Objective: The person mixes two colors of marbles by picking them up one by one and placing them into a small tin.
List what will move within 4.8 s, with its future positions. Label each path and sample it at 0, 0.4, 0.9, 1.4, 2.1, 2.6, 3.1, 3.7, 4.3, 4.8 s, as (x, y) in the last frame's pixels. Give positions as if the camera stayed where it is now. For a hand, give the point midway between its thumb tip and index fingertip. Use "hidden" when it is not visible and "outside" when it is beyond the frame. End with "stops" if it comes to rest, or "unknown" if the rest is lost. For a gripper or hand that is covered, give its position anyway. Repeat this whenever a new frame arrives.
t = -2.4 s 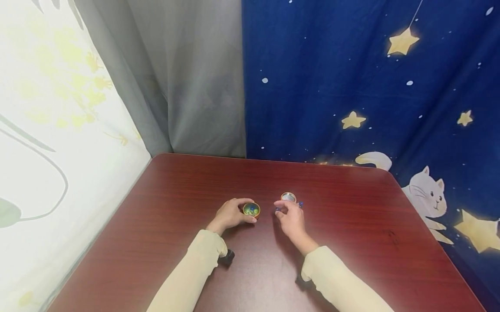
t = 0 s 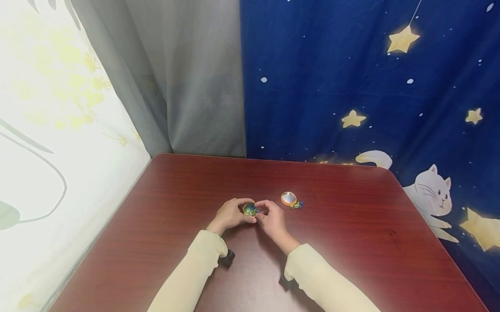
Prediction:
right hand: (252, 212) (252, 212) (254, 211) (260, 211) (268, 208) (274, 205) (281, 201) (293, 201) (297, 206) (297, 206)

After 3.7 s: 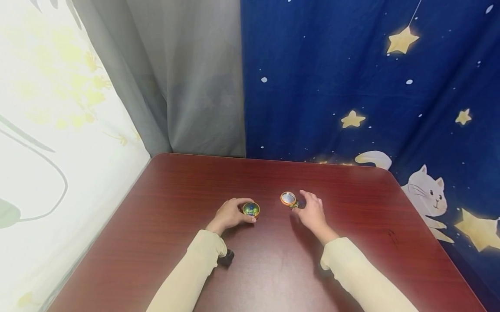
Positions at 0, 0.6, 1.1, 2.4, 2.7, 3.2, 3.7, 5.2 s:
blue glass marble: (302, 204) (302, 204) (302, 204) (302, 205) (302, 205) (302, 205) (303, 204) (291, 200)

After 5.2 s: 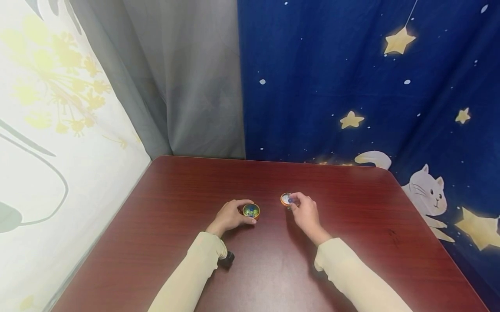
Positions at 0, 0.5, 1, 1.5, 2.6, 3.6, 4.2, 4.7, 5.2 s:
blue glass marble: (291, 200) (281, 204) (272, 207) (263, 210) (257, 211) hidden hidden hidden hidden
right hand: (286, 201) (277, 205) (267, 208) (257, 211) (254, 212) (260, 213) (268, 211) (275, 211) (281, 209)

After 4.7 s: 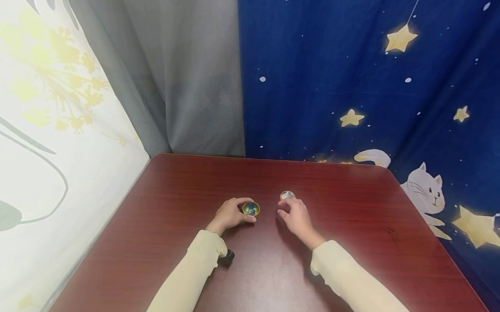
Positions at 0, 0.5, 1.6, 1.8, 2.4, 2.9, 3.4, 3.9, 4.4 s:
right hand: (274, 209) (281, 208) (293, 206) (293, 206) (294, 207) (295, 207) (296, 208) (298, 204) (297, 200)

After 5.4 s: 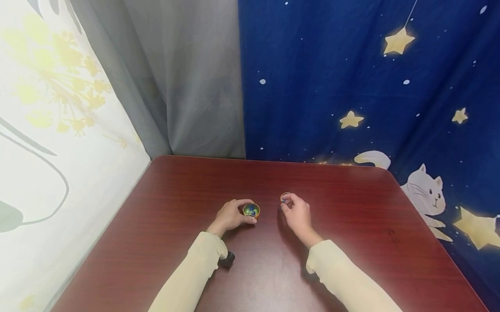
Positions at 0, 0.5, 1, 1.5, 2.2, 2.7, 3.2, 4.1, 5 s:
blue-green glass marble: (284, 201) (275, 203) (265, 207) (258, 209) (257, 210) hidden hidden hidden hidden
right hand: (278, 202) (270, 204) (260, 208) (253, 212) (254, 211) (256, 211) (261, 211) (271, 210) (283, 204)

